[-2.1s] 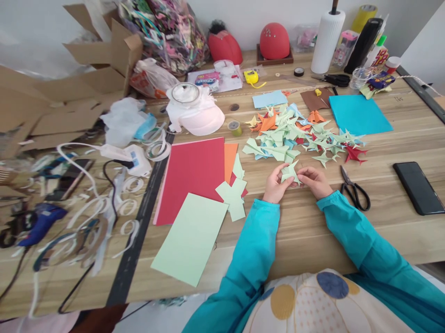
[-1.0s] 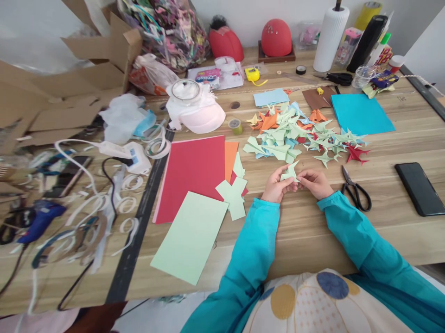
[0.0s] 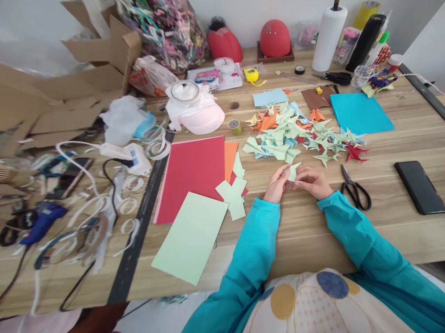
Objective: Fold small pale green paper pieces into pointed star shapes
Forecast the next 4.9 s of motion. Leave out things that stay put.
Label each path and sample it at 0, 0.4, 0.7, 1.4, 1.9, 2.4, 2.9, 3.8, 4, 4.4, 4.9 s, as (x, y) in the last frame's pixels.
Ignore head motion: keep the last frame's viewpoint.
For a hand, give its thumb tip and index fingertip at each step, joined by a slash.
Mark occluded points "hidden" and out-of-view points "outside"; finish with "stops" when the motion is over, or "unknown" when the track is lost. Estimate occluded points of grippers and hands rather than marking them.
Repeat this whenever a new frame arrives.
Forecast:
left hand: (290, 172)/(292, 164) (294, 176)/(293, 173) (299, 178)/(294, 178) (298, 176)/(291, 176) (294, 174)/(290, 174) (297, 176)/(291, 173) (297, 176)/(290, 173) (298, 178)/(292, 173) (298, 179)/(293, 172) (299, 180)/(293, 169) (301, 183)/(296, 169)
right hand: (297, 185)/(296, 180) (299, 177)/(301, 176) (300, 175)/(304, 176) (299, 175)/(304, 176) (299, 175)/(304, 176) (299, 174)/(304, 175) (299, 175)/(304, 175) (299, 177)/(299, 183) (300, 176)/(300, 181) (299, 175)/(300, 185) (299, 179)/(299, 188)

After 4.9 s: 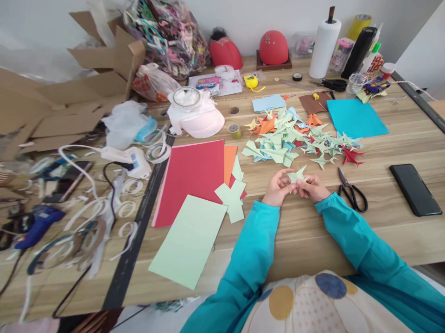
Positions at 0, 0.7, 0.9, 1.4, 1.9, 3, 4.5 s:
pale green folded paper star: (298, 176) (296, 176) (296, 175) (291, 172) stops
left hand: (298, 185)/(294, 172) (297, 184)/(294, 171) (298, 184)/(294, 171) (293, 180)/(290, 165) stops
right hand: (297, 182)/(297, 191) (300, 175)/(298, 187) (297, 180)/(298, 188) (299, 175)/(297, 177) (299, 176)/(300, 175) (295, 183)/(296, 180) (297, 178)/(297, 177)

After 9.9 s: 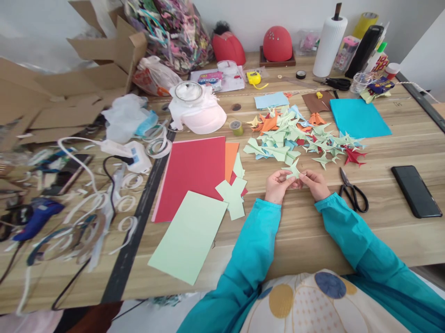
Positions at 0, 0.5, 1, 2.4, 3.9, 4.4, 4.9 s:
left hand: (297, 177)/(291, 174) (297, 178)/(293, 174) (295, 176)/(291, 172) (292, 173)/(286, 173) (288, 170)/(288, 173) (294, 175)/(290, 173) (294, 178)/(291, 174)
right hand: (299, 176)/(299, 181) (298, 178)/(301, 181) (301, 173)/(301, 182) (297, 179)/(297, 182) (297, 177)/(298, 183) (297, 177)/(297, 184) (293, 184)/(297, 185)

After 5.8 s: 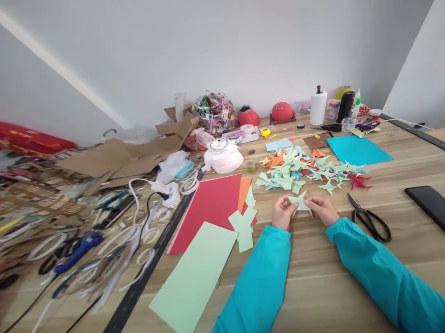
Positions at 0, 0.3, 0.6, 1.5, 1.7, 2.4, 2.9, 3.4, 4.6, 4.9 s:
left hand: (300, 203)/(293, 197) (300, 204)/(291, 204) (301, 206)/(298, 203) (307, 212)/(301, 196) (309, 215)/(305, 200) (303, 210)/(302, 204) (299, 205)/(297, 202) (301, 207)/(299, 203) (298, 203)/(297, 200) (296, 201)/(294, 200)
right hand: (303, 204)/(304, 207) (303, 204)/(304, 204) (305, 205)/(304, 205) (309, 203)/(308, 199) (309, 203)/(311, 197) (305, 203)/(307, 201) (302, 206)/(307, 208) (305, 203)/(303, 209) (302, 216)/(297, 212) (300, 219)/(297, 211)

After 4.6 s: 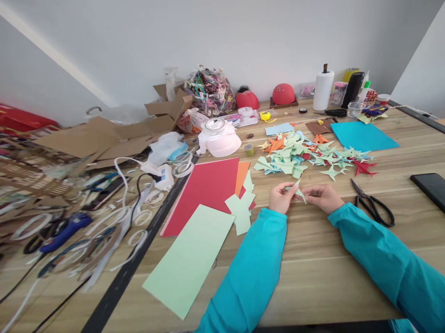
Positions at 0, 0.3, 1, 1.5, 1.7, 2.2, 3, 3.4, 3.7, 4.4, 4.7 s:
pale green folded paper star: (298, 191) (297, 190) (297, 188) (296, 188) (297, 188) (300, 188) (301, 188) (304, 187) stops
right hand: (303, 200)/(298, 196) (301, 203)/(297, 195) (302, 196)/(305, 200) (302, 195)/(303, 200) (301, 195)/(305, 200) (302, 195)/(305, 199) (303, 195)/(305, 198) (305, 191)/(308, 197) stops

